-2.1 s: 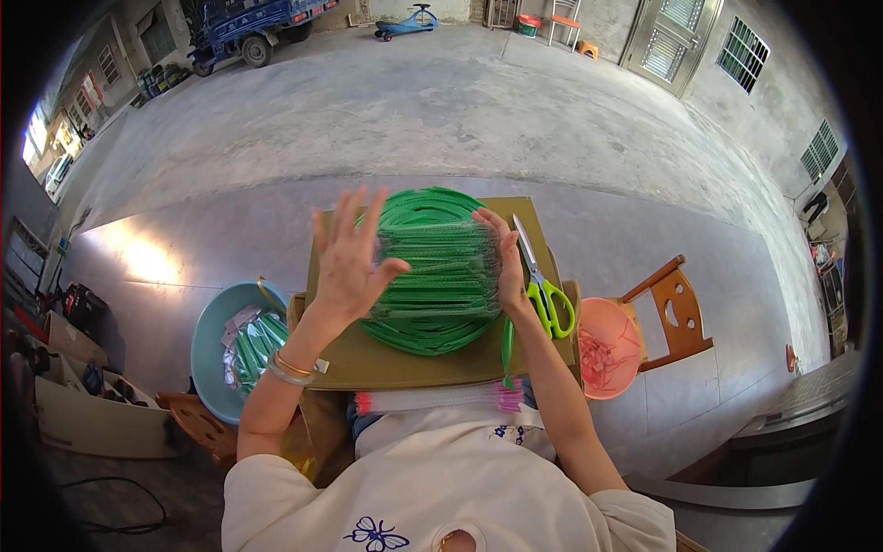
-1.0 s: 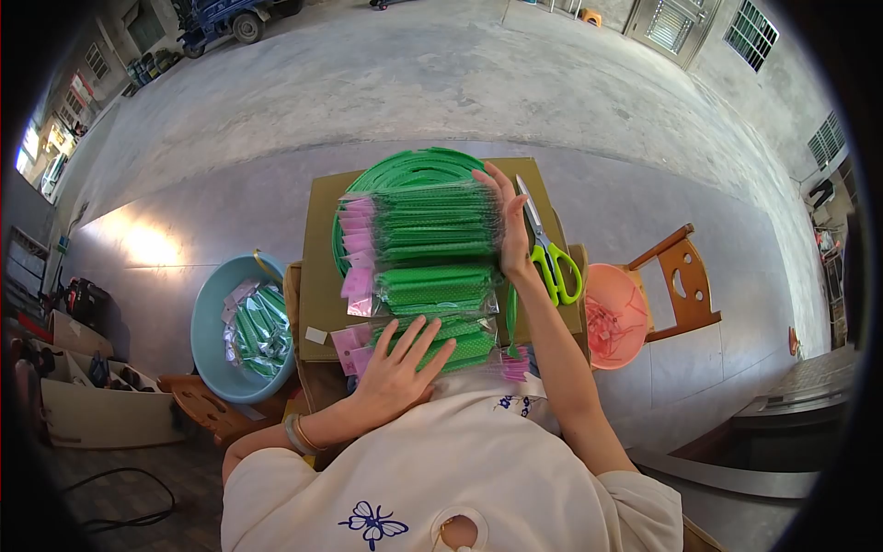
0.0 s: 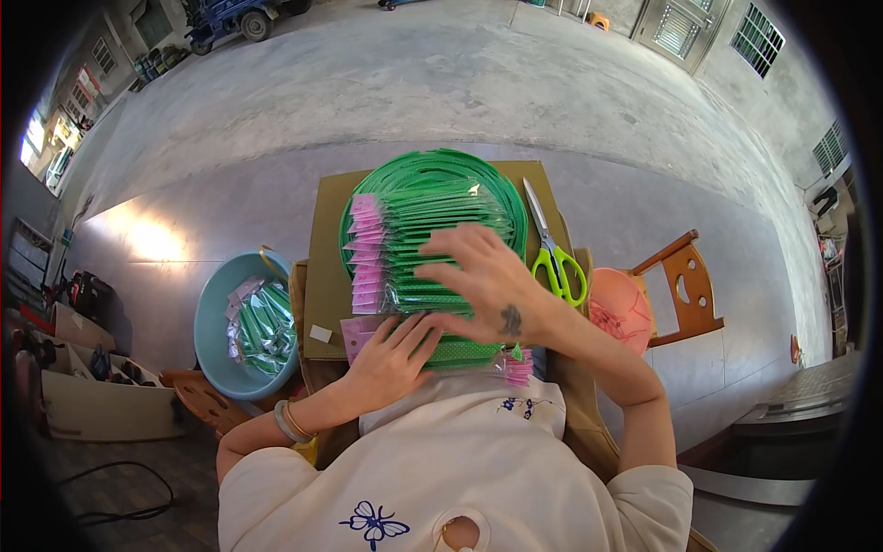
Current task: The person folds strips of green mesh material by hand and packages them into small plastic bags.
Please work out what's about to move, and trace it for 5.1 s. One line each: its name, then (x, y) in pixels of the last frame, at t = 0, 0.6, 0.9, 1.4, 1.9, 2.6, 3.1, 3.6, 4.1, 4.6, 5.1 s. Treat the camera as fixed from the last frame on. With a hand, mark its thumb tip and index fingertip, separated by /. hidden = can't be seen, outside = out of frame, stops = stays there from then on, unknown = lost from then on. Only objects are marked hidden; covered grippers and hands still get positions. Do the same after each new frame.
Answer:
bundle of bagged green mesh strips: (421, 246) (421, 246) (421, 246) (421, 246) (421, 246) (434, 206) (437, 208) (437, 241) (449, 231) (454, 223) (445, 230)
small stack of green mesh packets: (430, 345) (419, 345) (419, 347) (415, 341) (412, 352) (432, 263) hidden hidden hidden hidden hidden
left hand: (425, 376)/(435, 332) (397, 355)/(381, 326) (393, 353)/(390, 332) (394, 332)/(403, 304) (391, 315)/(397, 289) (421, 320)/(419, 260) (434, 146)/(410, 142) (448, 242)/(438, 173) (429, 277)/(448, 173) (431, 279)/(449, 174) (426, 276)/(439, 171)
right hand: (437, 308)/(434, 270) (461, 373)/(445, 343) (458, 382)/(440, 339) (462, 357)/(438, 319) (466, 346)/(451, 321) (473, 273)/(471, 262) (473, 271)/(476, 262) (459, 269)/(459, 199) (445, 279)/(462, 202) (475, 265)/(492, 197) (455, 285)/(455, 187)

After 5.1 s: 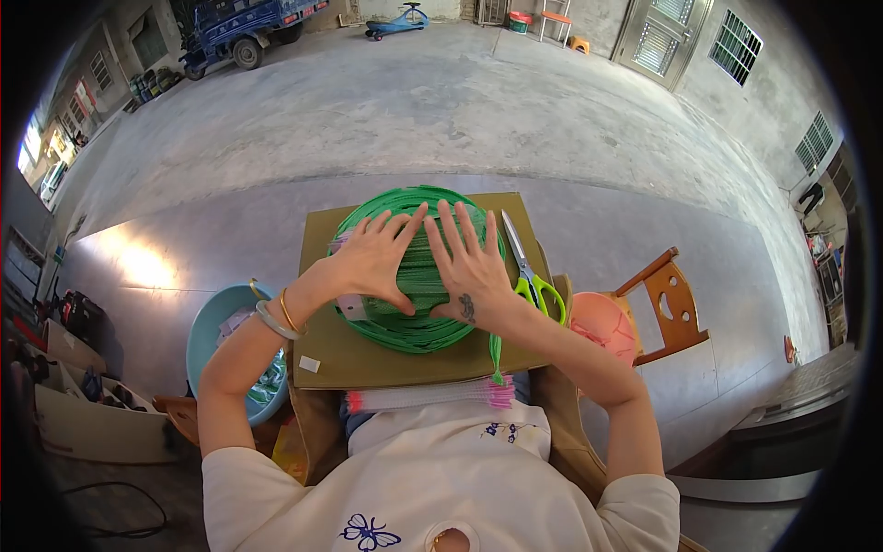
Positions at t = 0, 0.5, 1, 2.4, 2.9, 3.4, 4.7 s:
left hand: (407, 309)/(417, 209) (397, 306)/(415, 207) (396, 287)/(415, 206) (404, 299)/(415, 227) (410, 311)/(422, 224) (411, 311)/(424, 223) (405, 310)/(415, 223)
right hand: (435, 316)/(431, 224) (454, 284)/(428, 209) (453, 279)/(441, 229) (446, 231)/(461, 176) (519, 232)/(485, 204) (523, 230)/(492, 199) (438, 313)/(436, 224)

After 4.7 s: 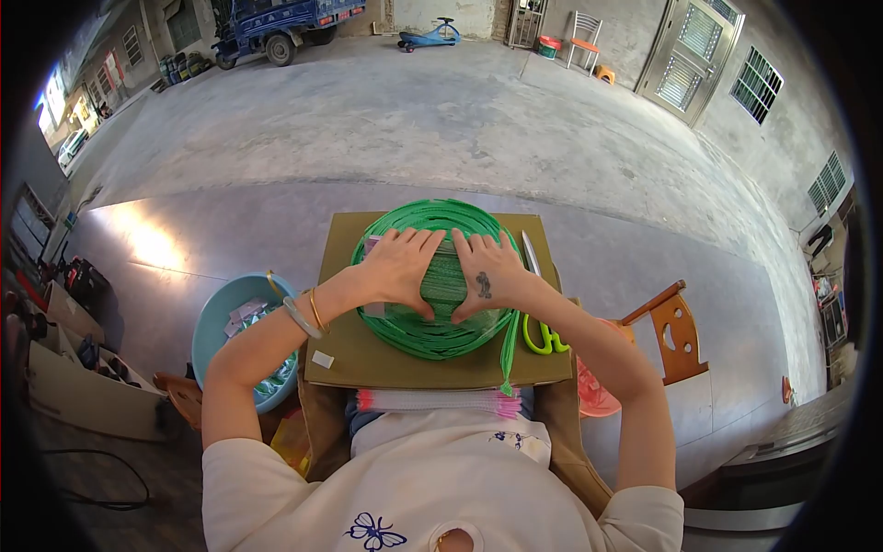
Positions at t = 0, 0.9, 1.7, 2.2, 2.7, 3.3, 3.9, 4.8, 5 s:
bundle of bagged green mesh strips: (441, 277) (440, 271) (447, 287) (435, 283) (476, 206) (539, 197) (433, 284) (435, 289) (432, 277)
gold ribbon: (273, 282) (273, 282) (273, 282) (274, 284) (274, 285) (410, 197) (452, 352) (452, 348) (449, 375)
left hand: (426, 315)/(444, 233) (414, 297)/(437, 238) (426, 312)/(449, 259) (357, 209)/(345, 164) (286, 297)/(285, 300) (446, 250)/(445, 269) (410, 439)/(407, 433) (476, 265)/(482, 260) (486, 339)/(474, 329)
right hand: (457, 321)/(463, 237) (470, 303)/(469, 248) (469, 316)/(470, 268) (470, 314)/(473, 266) (491, 254)/(505, 217) (542, 242)/(556, 207) (471, 313)/(472, 268) stops

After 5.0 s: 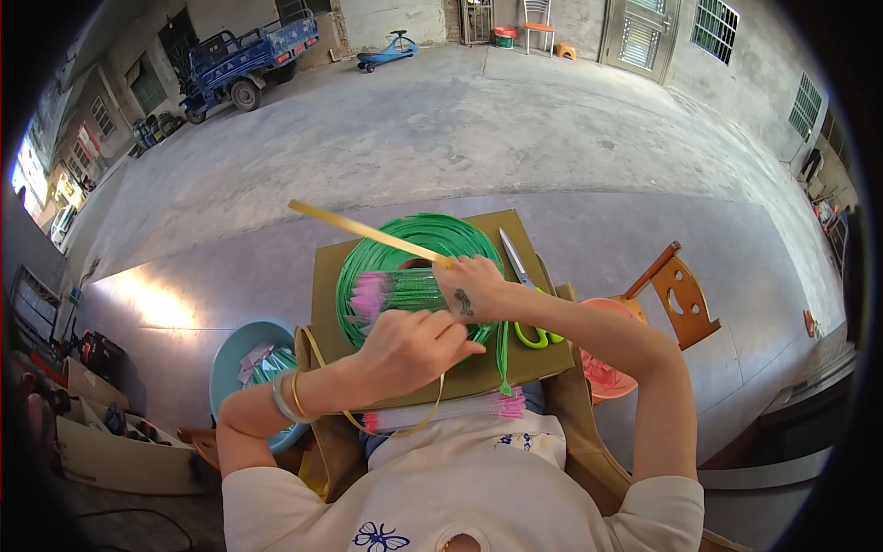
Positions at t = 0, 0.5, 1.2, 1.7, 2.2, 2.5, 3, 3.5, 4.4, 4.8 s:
bundle of bagged green mesh strips: (411, 294) (426, 245) (439, 224) (453, 187) (455, 166) (455, 167) (464, 154) (420, 201) (418, 324) (421, 342)
gold ribbon: (439, 386) (424, 303) (438, 303) (428, 278) (411, 258) (418, 265) (409, 236) (444, 261) (439, 285) (438, 294)
left hand: (461, 347)/(448, 339) (442, 283)/(446, 279) (420, 355)/(426, 360) (369, 350)/(375, 355) (341, 337)/(353, 340) (348, 348)/(362, 347) (343, 303)/(351, 315) (414, 317)/(422, 316) (423, 192)/(411, 218) (410, 202)/(409, 214)
right hand: (452, 323)/(447, 282) (471, 283)/(477, 234) (470, 263)/(484, 222) (482, 227)/(500, 189) (481, 210)/(500, 170) (481, 212)/(501, 171) (493, 198)/(514, 158) (458, 235)/(468, 195) (469, 346)/(449, 300) (470, 370)/(443, 340)

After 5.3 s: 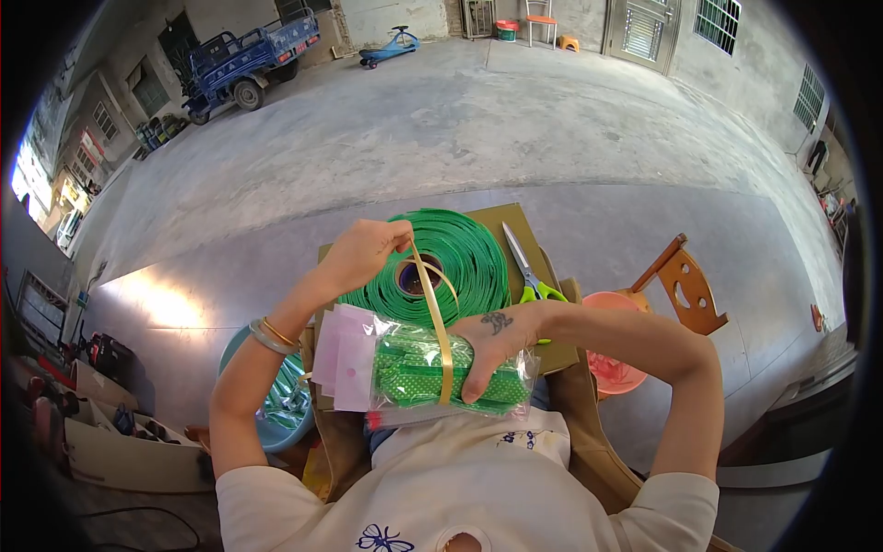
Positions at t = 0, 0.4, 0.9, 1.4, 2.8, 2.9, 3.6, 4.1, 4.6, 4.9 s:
bundle of bagged green mesh strips: (419, 366) (410, 318) (412, 257) (407, 270) (423, 283) stops
gold ribbon: (439, 324) (446, 317) (438, 262) (437, 256) (429, 289) (428, 288) (430, 281) (427, 277) (430, 244) (433, 246)
left hand: (403, 241)/(398, 248) (430, 287)/(428, 288) (405, 321)/(414, 319) (422, 232)/(431, 230) (418, 293)/(419, 288) (415, 291)/(420, 285) (417, 289)/(409, 291) (416, 290)/(411, 292) (425, 305)/(422, 296) (423, 301)/(421, 292)
right hand: (472, 405)/(434, 381) (459, 364)/(434, 301) (451, 296)/(460, 250) (462, 282)/(453, 236) (443, 280)/(442, 236) (451, 242)/(463, 214) (424, 318)/(444, 323) (616, 213)/(640, 179) (448, 323)/(439, 259) (448, 311)/(435, 267)

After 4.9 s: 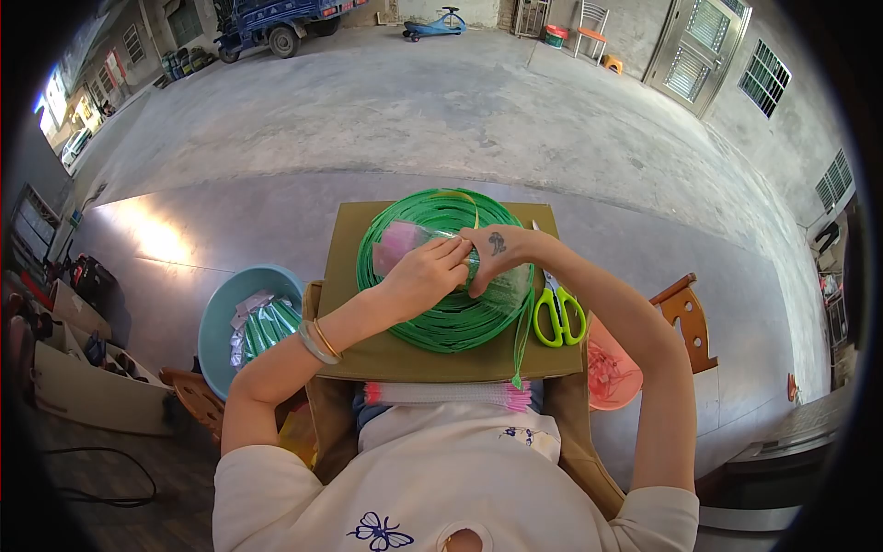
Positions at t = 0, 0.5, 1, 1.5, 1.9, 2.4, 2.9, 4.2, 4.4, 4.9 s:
bundle of bagged green mesh strips: (455, 265) (458, 264) (459, 266) (450, 272) (450, 270) (444, 290) (446, 249) (455, 276) stops
gold ribbon: (475, 228) (467, 256) (465, 226) (463, 275) (464, 270) (465, 275) (470, 258) (462, 262) stops
left hand: (455, 281)/(455, 271) (461, 266)/(459, 267) (462, 263)/(458, 266) (464, 256)/(460, 260) (470, 240)/(468, 244) (451, 243)/(443, 252) (454, 307)/(456, 296) (462, 239)/(463, 237) (462, 239)/(461, 234) (439, 222)/(436, 198)
right hand: (477, 296)/(467, 249) (469, 225)/(483, 226) (481, 215)/(467, 219) (465, 284)/(476, 240) (475, 290)/(481, 251) (481, 296)/(483, 272) (479, 283)/(489, 250) (461, 253)/(459, 263) (462, 260)/(461, 266) (472, 257)/(464, 250)

